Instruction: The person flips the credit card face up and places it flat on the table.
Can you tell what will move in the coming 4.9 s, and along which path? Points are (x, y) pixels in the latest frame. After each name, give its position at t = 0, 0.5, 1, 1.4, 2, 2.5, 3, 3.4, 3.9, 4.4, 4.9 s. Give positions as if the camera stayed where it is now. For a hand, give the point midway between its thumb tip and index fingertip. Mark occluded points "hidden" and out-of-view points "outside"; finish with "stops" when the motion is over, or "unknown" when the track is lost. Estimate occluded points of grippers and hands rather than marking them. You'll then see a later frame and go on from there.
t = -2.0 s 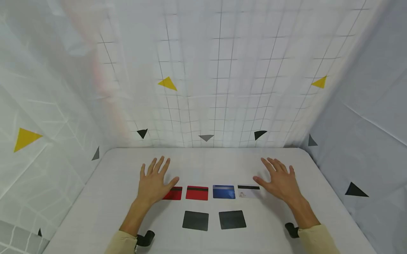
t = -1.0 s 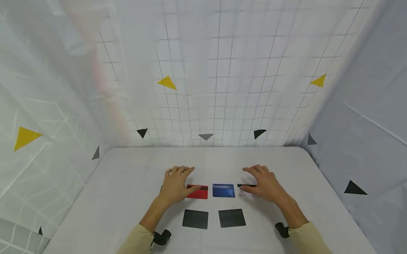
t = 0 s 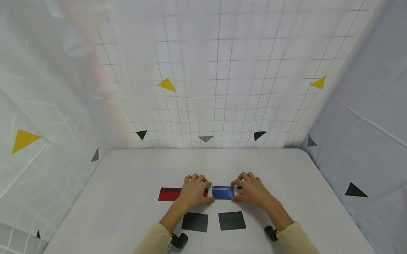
right hand: (236, 193) (236, 194) (236, 194) (236, 194) (236, 194) (235, 191) (233, 188) (231, 187) (231, 185) (227, 185) (226, 184)

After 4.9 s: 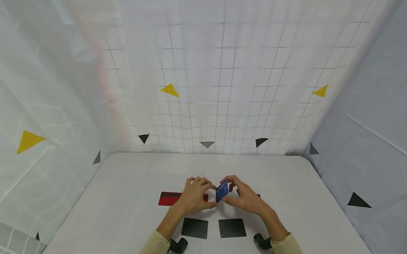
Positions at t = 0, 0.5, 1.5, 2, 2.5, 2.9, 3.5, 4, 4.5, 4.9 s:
right hand: (227, 189) (226, 190) (226, 190) (227, 192) (226, 192) (226, 193) (230, 194) (231, 194) (232, 198) (232, 201)

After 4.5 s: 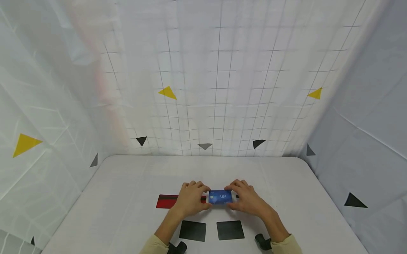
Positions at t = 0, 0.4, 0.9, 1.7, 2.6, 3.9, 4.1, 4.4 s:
left hand: (215, 199) (215, 202) (215, 202) (215, 203) (216, 201) (230, 196) (237, 197) (242, 199)
right hand: (229, 199) (230, 202) (231, 202) (231, 204) (232, 201) (254, 195) (257, 197) (259, 200)

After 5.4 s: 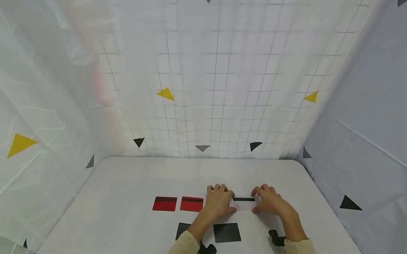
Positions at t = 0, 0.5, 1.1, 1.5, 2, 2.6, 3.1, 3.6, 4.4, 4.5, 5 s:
pale pink credit card: (244, 204) (244, 204) (245, 203) (246, 202) (245, 201) (243, 192) (244, 187) (243, 183) stops
left hand: (240, 203) (240, 204) (241, 202) (242, 201) (242, 199) (239, 190) stops
right hand: (257, 204) (257, 204) (257, 204) (257, 204) (256, 204) (255, 195) (254, 187) (251, 182) stops

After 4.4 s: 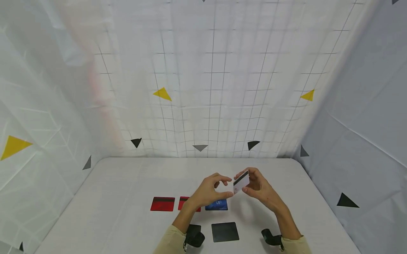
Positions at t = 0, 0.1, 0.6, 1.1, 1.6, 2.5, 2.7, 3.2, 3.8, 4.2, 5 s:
pale pink credit card: (241, 182) (242, 182) (241, 182) (241, 184) (240, 187) (240, 188) (240, 188) (240, 189) (240, 189) (239, 189) (240, 193)
right hand: (246, 180) (246, 181) (245, 182) (243, 185) (242, 189) (240, 191) (240, 191) (241, 191) (244, 191) (247, 191) (250, 195)

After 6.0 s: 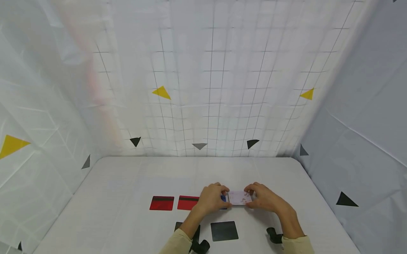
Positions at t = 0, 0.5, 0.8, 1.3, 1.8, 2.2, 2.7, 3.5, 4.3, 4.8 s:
left hand: (234, 199) (234, 201) (234, 201) (234, 201) (234, 201) (234, 199) (228, 194) (217, 226) (219, 232) (220, 233)
right hand: (249, 200) (249, 201) (249, 201) (249, 201) (249, 201) (248, 198) (242, 197) (234, 226) (237, 230) (237, 230)

